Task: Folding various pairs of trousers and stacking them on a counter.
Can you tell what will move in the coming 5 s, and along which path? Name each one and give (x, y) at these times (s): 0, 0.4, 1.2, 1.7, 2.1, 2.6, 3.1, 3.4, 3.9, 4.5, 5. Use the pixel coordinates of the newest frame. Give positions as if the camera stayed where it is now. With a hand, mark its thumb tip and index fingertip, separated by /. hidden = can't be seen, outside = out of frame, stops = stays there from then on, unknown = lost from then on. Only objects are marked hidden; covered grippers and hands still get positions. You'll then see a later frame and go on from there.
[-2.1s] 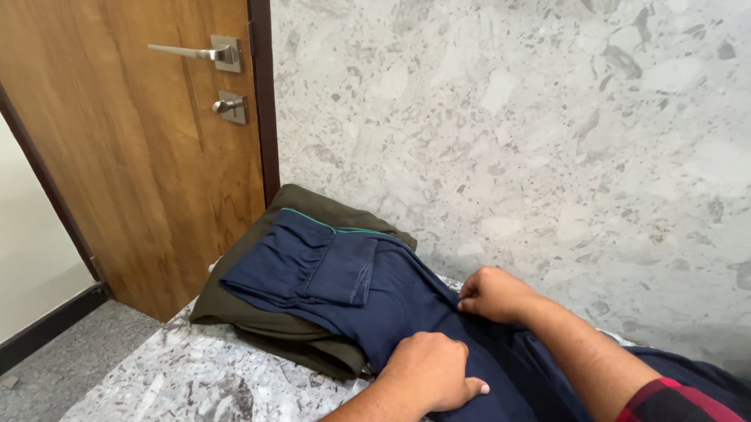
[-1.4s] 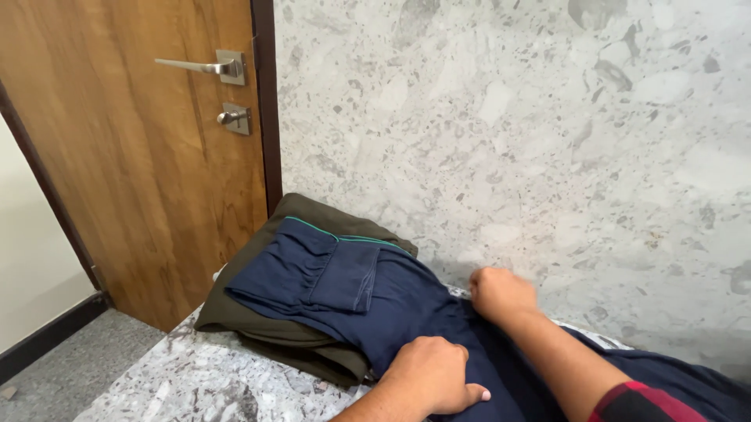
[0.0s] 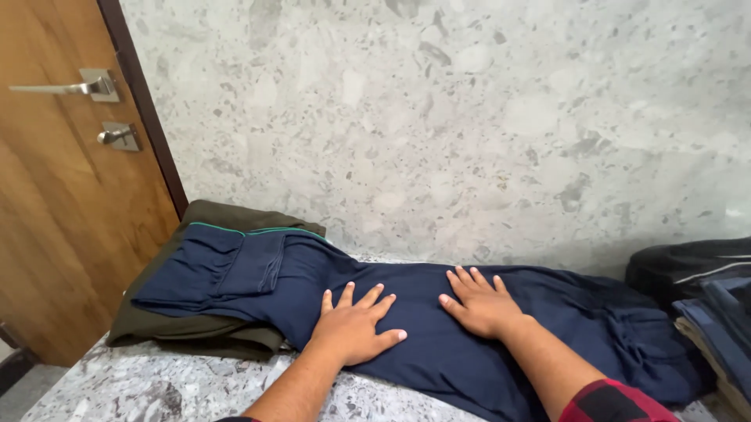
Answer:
navy track trousers with green piping: (420, 319) (431, 320) (467, 329) (464, 317) (457, 319) (438, 316) (437, 318) (440, 320) (444, 320) (432, 317) (430, 314)
left hand: (402, 338)/(391, 297) (389, 322)/(392, 296) outside/(508, 384) (471, 369)/(466, 363) (464, 355)/(457, 356) (461, 353)/(454, 356) (460, 380)/(484, 370) (468, 377)/(488, 361) (480, 359)/(471, 353) (479, 364)/(466, 343) (479, 391)/(485, 364)
right hand: (443, 301)/(452, 274) (443, 392)/(432, 337) (524, 397)/(500, 356) (530, 406)/(541, 391) (478, 406)/(492, 346) (512, 384)/(512, 361) (523, 377)/(519, 371) (526, 388)/(511, 378) (481, 388)/(505, 368) (502, 361)/(511, 362) (511, 348)/(515, 364)

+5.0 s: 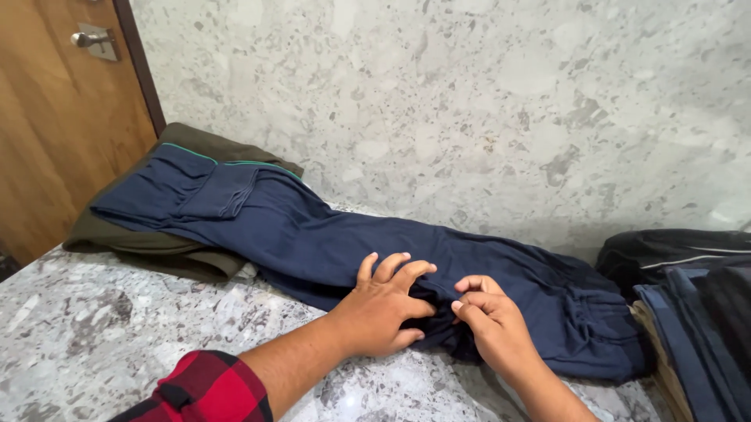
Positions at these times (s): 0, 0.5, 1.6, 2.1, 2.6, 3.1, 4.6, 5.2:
navy track trousers with green piping: (378, 260) (373, 259) (386, 269) (384, 269) (384, 269) (384, 269) (421, 267) (404, 271)
left hand: (418, 341)/(428, 318) (434, 329)/(423, 329) (348, 302)/(357, 296) (351, 259)/(350, 255) (356, 286)/(353, 247) (389, 297)/(394, 266) (320, 190)/(310, 164) (187, 189)/(158, 174)
right hand: (458, 308)/(459, 323) (462, 317)/(457, 317) (464, 348)/(454, 319) (467, 330)/(469, 325) (420, 350)/(417, 299) (423, 294)/(422, 268) (405, 315)/(404, 280) (409, 316)/(408, 281)

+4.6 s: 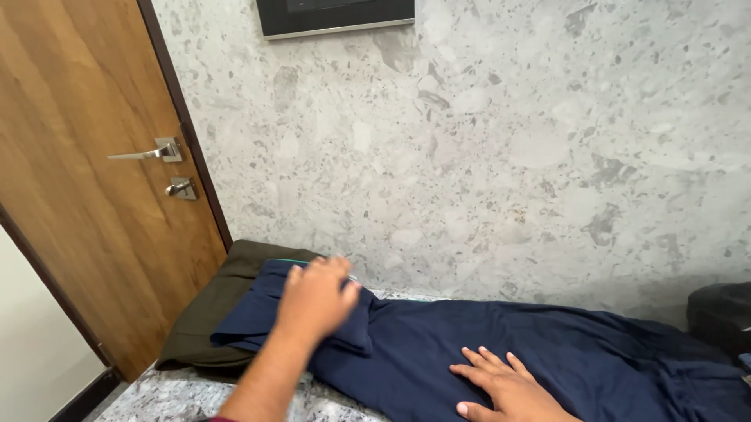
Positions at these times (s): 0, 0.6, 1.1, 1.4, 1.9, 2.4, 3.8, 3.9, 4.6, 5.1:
navy track trousers with green piping: (458, 358) (454, 358) (457, 360) (454, 360) (498, 361) (550, 387) (538, 381) stops
left hand: (357, 286)/(346, 263) (250, 298)/(230, 287) (239, 287)/(247, 294) (236, 269)/(251, 269) (409, 255)/(403, 251) (499, 365)/(492, 345) (441, 359)/(442, 327) (441, 366)/(440, 333) (448, 373)/(445, 334) (462, 398)/(462, 384)
right hand: (461, 410)/(458, 368) (465, 411)/(461, 369) (466, 416)/(462, 374) (467, 416)/(463, 374) (471, 420)/(459, 372) (526, 327)/(502, 327) (424, 396)/(421, 347) (431, 406)/(429, 360) (470, 385)/(454, 359) (446, 334)/(434, 322)

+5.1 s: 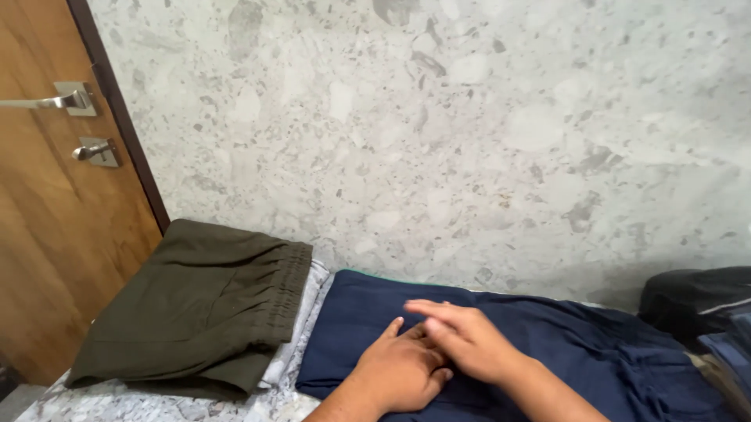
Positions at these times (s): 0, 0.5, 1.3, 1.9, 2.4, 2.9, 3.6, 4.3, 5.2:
left hand: (444, 382)/(441, 367) (444, 375)/(447, 342) (446, 359)/(440, 328) (395, 320)/(372, 284) (443, 365)/(440, 324) (418, 337)/(401, 295) (359, 314)/(323, 267) (432, 350)/(431, 318) (469, 337)/(468, 305)
right hand: (432, 319)/(414, 306) (338, 325)/(323, 302) (454, 376)/(449, 325) (449, 377)/(446, 327) (450, 379)/(447, 326) (455, 344)/(469, 314) (466, 348)/(483, 317) (450, 385)/(443, 329) (472, 404)/(481, 406)

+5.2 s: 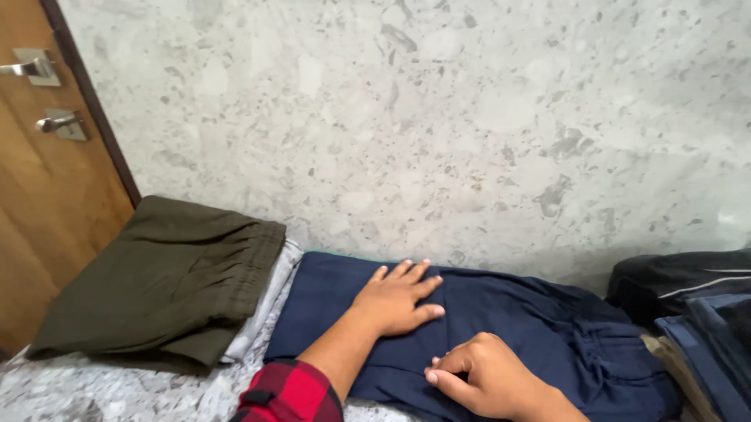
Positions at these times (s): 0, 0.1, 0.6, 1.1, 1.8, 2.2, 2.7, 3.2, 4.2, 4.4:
navy track trousers with green piping: (467, 340) (467, 340) (467, 340) (467, 340) (467, 340) (467, 340) (467, 340) (483, 345) (423, 335) (402, 325)
left hand: (439, 315)/(441, 284) (440, 306)/(436, 275) (422, 298)/(431, 279) (411, 294)/(415, 274) (429, 314)/(442, 300) (344, 304)/(326, 264) (328, 301)/(298, 277) (332, 299)/(286, 279) (486, 289)/(472, 269) (524, 340)/(528, 304)
right hand: (435, 379)/(444, 381) (434, 374)/(449, 378) (432, 392)/(448, 391) (418, 392)/(410, 348) (425, 402)/(411, 356) (437, 378)/(436, 366) (486, 373)/(478, 339) (533, 377)/(523, 343) (557, 345)/(550, 328) (551, 340)/(543, 327)

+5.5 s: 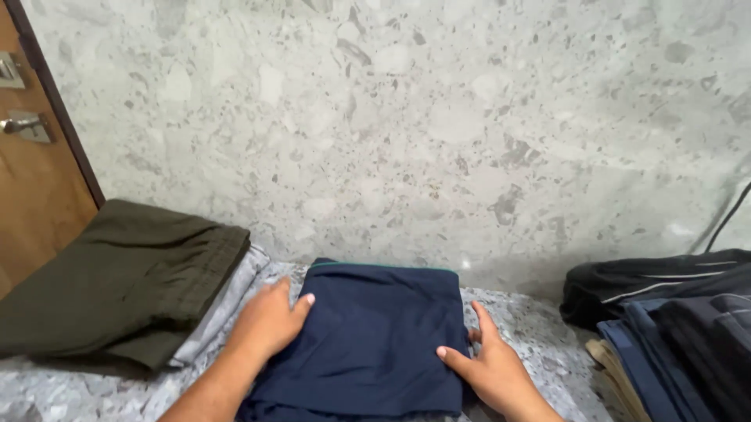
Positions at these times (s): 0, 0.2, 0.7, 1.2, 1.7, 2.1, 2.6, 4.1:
navy track trousers with green piping: (373, 340) (373, 338) (400, 344) (397, 335) (403, 337) (399, 339) (402, 341) (414, 347)
left hand: (313, 298)/(296, 277) (328, 299)/(318, 300) (327, 308)/(322, 296) (317, 312)/(317, 311) (304, 371)/(295, 334) (289, 333)/(306, 320) (318, 356)/(303, 355) (307, 366)/(297, 360)
right hand: (439, 351)/(481, 303) (437, 350)/(473, 295) (471, 321)/(492, 282) (450, 358)/(468, 350) (465, 408)/(504, 421) outside (468, 409)/(506, 415) outside

